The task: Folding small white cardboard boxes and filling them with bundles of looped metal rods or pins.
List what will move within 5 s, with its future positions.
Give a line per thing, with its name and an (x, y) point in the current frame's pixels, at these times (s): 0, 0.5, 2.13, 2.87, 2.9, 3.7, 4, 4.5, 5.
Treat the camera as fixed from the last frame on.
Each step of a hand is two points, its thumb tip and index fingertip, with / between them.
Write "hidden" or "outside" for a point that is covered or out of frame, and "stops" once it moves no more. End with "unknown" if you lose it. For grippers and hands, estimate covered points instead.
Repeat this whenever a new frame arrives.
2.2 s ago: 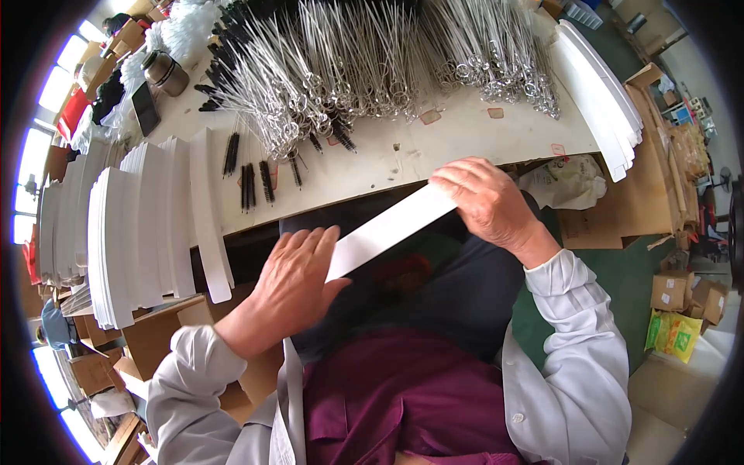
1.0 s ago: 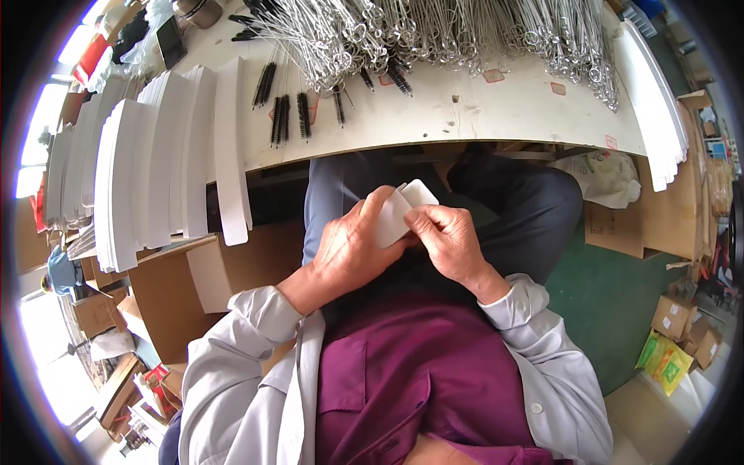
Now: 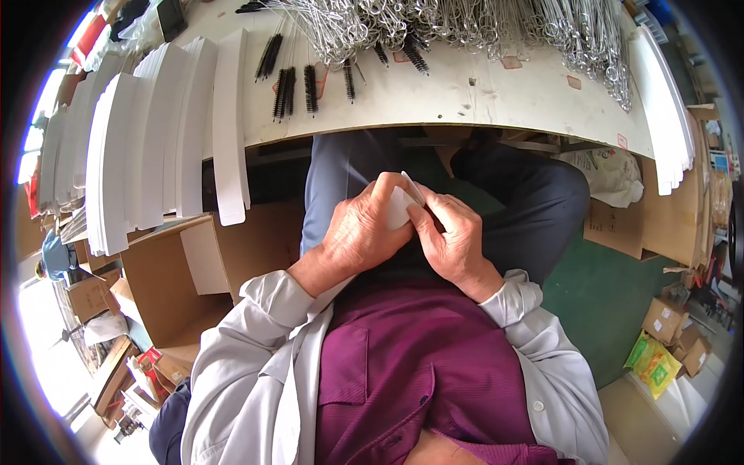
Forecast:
long white cardboard box: (395, 212) (398, 213) (397, 221) (390, 212) (390, 213) (400, 209) (387, 205) (221, 172) (228, 142)
left hand: (413, 221)/(402, 183) (413, 222)/(395, 178) (409, 230)/(394, 197) (402, 223)/(387, 187) (403, 222)/(387, 187) (412, 221)/(393, 192) (390, 239)/(370, 197) (239, 134)/(210, 145) (262, 77)/(238, 89)
right hand: (412, 203)/(414, 183) (409, 201)/(413, 200) (414, 201)/(416, 209) (395, 216)/(400, 182) (397, 214)/(400, 182) (410, 210)/(406, 187) (435, 169)/(427, 150) (421, 140)/(421, 128) (424, 130)/(426, 119)

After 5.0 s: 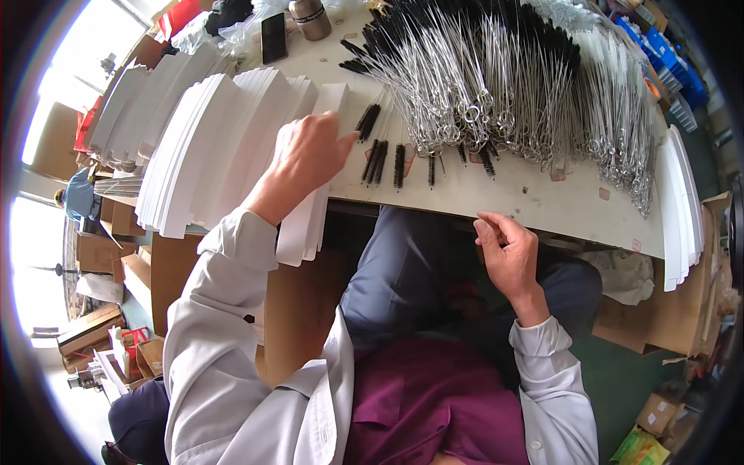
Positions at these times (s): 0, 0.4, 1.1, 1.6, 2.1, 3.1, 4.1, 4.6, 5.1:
long white cardboard box: (310, 186) (349, 109) stops
bunch of black-bristled wire brushes: hidden (398, 95) (395, 88) outside outside (611, 170) (616, 185) (620, 175) (615, 132)
left hand: (354, 139)/(329, 141) (424, 137)/(413, 145) (398, 128)/(393, 134) outside outside (534, 243)/(543, 237) (591, 138)/(586, 132) (592, 127)/(587, 123) (592, 137)/(589, 135)
right hand: (478, 223)/(480, 213) (474, 214)/(474, 207) (441, 150)/(436, 131) (420, 114)/(411, 95) (417, 112)/(408, 98) (621, 161)/(584, 130) (608, 190)/(591, 183) (616, 179)/(598, 177) (612, 135)/(603, 141)

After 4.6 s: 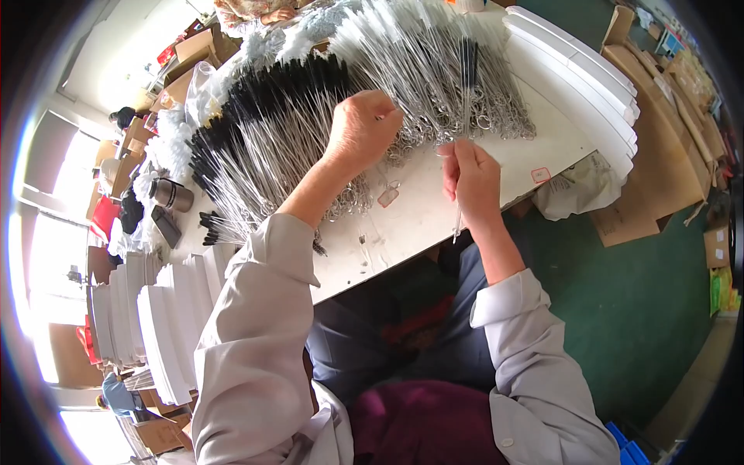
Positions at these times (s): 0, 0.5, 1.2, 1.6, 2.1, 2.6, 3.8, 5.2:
bunch of black-bristled wire brushes: (464, 130) (433, 89) (435, 81) (426, 98) (423, 99) (417, 87) (371, 264) (381, 298)
bunch of white-bristled wire brushes: hidden (382, 81) (383, 84) (380, 73) (342, 90) (241, 138) (381, 291) (379, 302)
left hand: (398, 116)/(394, 115) (405, 124)/(403, 124) (410, 127)/(409, 125) (399, 100)/(407, 109) (349, 121)/(362, 129) (247, 187)/(271, 190) (321, 306)/(329, 302) (300, 284)/(308, 288)
right hand: (462, 138)/(441, 154) (429, 98)/(432, 109) (434, 109)/(436, 121) (422, 118)/(416, 136) (412, 86)/(403, 102) (411, 85)/(401, 104) (390, 281)/(407, 283) (409, 315)/(394, 306)

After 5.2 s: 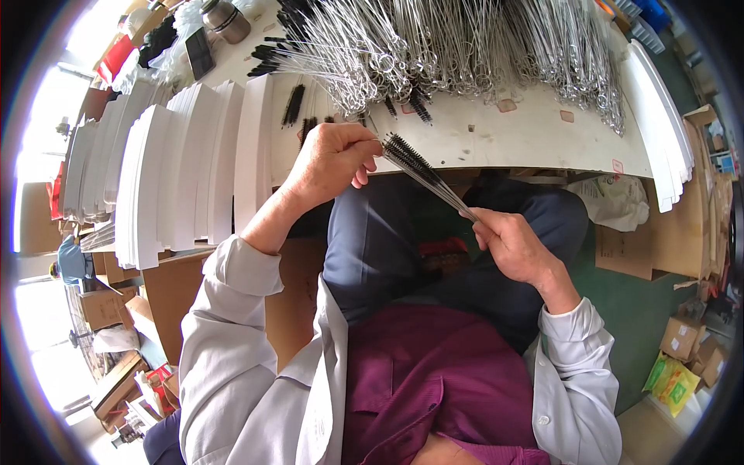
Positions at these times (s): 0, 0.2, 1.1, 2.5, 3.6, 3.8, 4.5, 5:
long white cardboard box: (249, 160) (249, 160) (251, 166) (244, 141) (301, 155) (288, 158) (315, 172) (350, 259)
bunch of black-bristled wire brushes: (453, 198) (452, 195) (428, 191) (406, 229) (420, 211) (406, 203) hidden hidden
bunch of white-bristled wire brushes: (449, 201) (448, 200) (422, 194) (401, 235) (402, 213) (402, 209) hidden hidden
left hand: (374, 146)/(378, 155) (375, 149)/(375, 152) (270, 182)/(243, 192) (262, 132)/(285, 117) (331, 150)/(358, 150) (303, 145)/(337, 141) (358, 163)/(388, 157) (411, 259)/(409, 211)
right hand: (478, 225)/(462, 211) (474, 222)/(464, 207) (453, 217)/(439, 204) (441, 252)/(428, 241) (413, 219)/(403, 214) (412, 214)/(405, 189) (420, 196)/(419, 188) (418, 232)/(425, 227)

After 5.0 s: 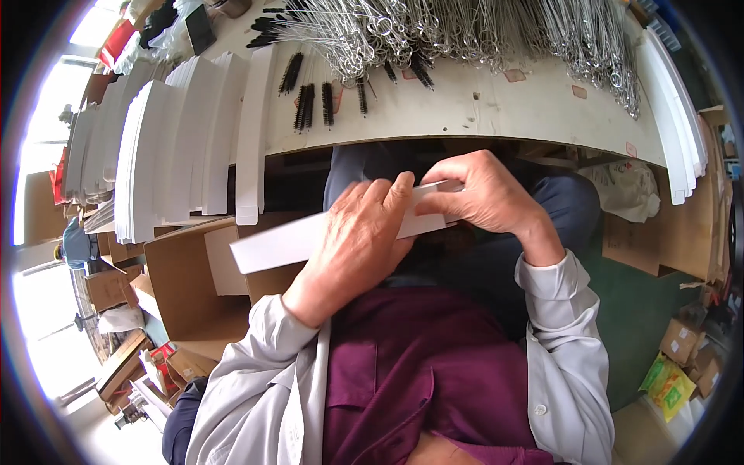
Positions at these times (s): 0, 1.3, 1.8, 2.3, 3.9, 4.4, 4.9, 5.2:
long white cardboard box: (343, 229) (393, 213) (398, 220) (406, 225) (409, 227) (399, 222) (396, 220) (407, 213)
left hand: (409, 232)/(408, 180) (406, 233)/(389, 192) (412, 238)/(397, 191) (422, 239)/(417, 190) (418, 239)/(406, 203) (414, 236)/(400, 201) (409, 233)/(394, 198) (416, 232)/(400, 193)
right hand: (417, 203)/(425, 198) (415, 205)/(419, 187) (429, 212)/(418, 204) (431, 211)/(429, 194) (424, 205)/(427, 214) (414, 214)/(413, 203) (400, 225)/(402, 194) (417, 214)/(414, 185)

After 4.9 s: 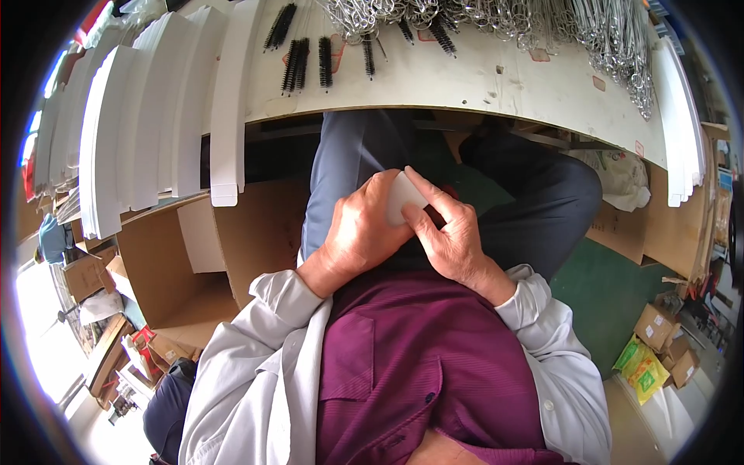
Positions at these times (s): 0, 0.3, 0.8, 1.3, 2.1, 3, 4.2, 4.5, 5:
long white cardboard box: (401, 200) (413, 192) (266, 165) (101, 135) stops
long white cardboard box: (229, 102) (229, 102) (229, 102) (229, 102) (240, 87) (244, 69) (246, 39) stops
left hand: (411, 212)/(397, 173) (420, 212)/(404, 169) (268, 218)/(251, 203) (111, 127)/(98, 124) (245, 136)/(219, 124) (252, 115)/(225, 108) (354, 2)/outside (353, 10)/outside (372, 10)/outside
right hand: (405, 206)/(407, 170) (423, 193)/(421, 161) (436, 126)/(426, 107) (446, 111)/(435, 105) (505, 123)/(497, 114) (411, 50)/(412, 33) outside (376, 17)/outside outside

